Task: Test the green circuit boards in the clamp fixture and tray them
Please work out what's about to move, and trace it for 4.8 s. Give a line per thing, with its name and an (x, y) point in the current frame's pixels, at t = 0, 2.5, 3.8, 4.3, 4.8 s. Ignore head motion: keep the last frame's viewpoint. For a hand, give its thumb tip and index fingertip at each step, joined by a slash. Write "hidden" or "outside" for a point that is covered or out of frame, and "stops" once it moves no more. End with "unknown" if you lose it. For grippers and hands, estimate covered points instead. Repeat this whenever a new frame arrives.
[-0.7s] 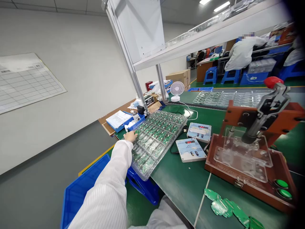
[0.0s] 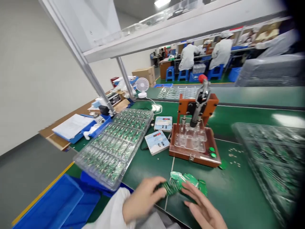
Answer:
small stack of green circuit boards: (171, 187) (171, 171) stops
left hand: (163, 186)/(166, 185) (99, 139)/(96, 141) (104, 136)/(102, 138) (193, 203)/(184, 211) (189, 193)/(180, 184)

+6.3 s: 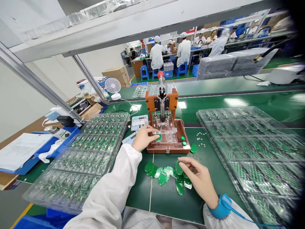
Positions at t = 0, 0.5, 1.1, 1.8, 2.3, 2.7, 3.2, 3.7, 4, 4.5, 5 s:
green oval circuit board: (179, 168) (176, 141) (167, 137) (166, 136) (166, 136) (166, 136) (166, 136) hidden hidden hidden hidden
red-handled clamp lever: (161, 75) (161, 75) (161, 75) (161, 75) (158, 69) (157, 110) (160, 113) (162, 110) stops
left hand: (158, 136)/(158, 132) (156, 135)/(156, 129) (146, 135)/(147, 131) (165, 157)/(157, 160) (169, 161)/(161, 163) (169, 160)/(162, 163) (169, 159)/(163, 163) (140, 139)/(141, 127) (141, 146)/(142, 126) (140, 145)/(140, 125) (138, 148)/(139, 127)
right hand: (180, 164)/(178, 162) (177, 136)/(177, 136) (169, 133)/(167, 132) (186, 106)/(187, 101) (155, 51)/(149, 53) (163, 117)/(148, 102) (167, 125)/(157, 113) (166, 126)/(159, 112) stops

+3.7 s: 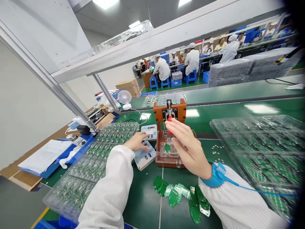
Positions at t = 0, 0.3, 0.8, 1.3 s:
left hand: (149, 149)/(150, 136) (150, 156)/(152, 136) (149, 155)/(149, 134) (147, 159)/(148, 137)

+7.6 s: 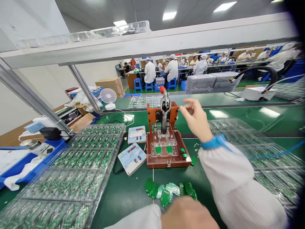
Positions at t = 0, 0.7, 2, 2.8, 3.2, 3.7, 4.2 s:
green oval circuit board: (169, 149) (171, 149) outside hidden hidden hidden hidden
left hand: (204, 214)/(199, 217) (155, 148)/(156, 143) (161, 162)/(157, 154) (162, 164)/(159, 151) (163, 165)/(160, 151) (163, 165)/(160, 152) (153, 166)/(155, 164)
right hand: (178, 108)/(179, 103) (171, 147)/(168, 143) outside/(288, 226) (250, 212)/(240, 187) (251, 203)/(234, 177) (252, 195)/(235, 173) (245, 197)/(232, 181)

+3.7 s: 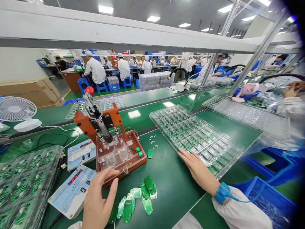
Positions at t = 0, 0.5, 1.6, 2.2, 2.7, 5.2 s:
green oval circuit board: hidden hidden (101, 211) (107, 165) (106, 166) (105, 163)
green oval circuit board: hidden hidden (148, 183) (125, 156) (124, 156) (108, 157)
red-handled clamp lever: (89, 92) (89, 92) (89, 92) (89, 92) (89, 92) (95, 134)
left hand: (115, 181)/(110, 168) (101, 190)/(105, 186) (98, 220)/(105, 207) (109, 167)/(110, 164) (109, 168)/(109, 166) (139, 189)/(142, 184)
right hand: (188, 162)/(177, 152) (185, 166)/(177, 158) (149, 187)/(144, 179) (124, 160)/(122, 157) (123, 161)/(123, 158) (108, 147)/(85, 147)

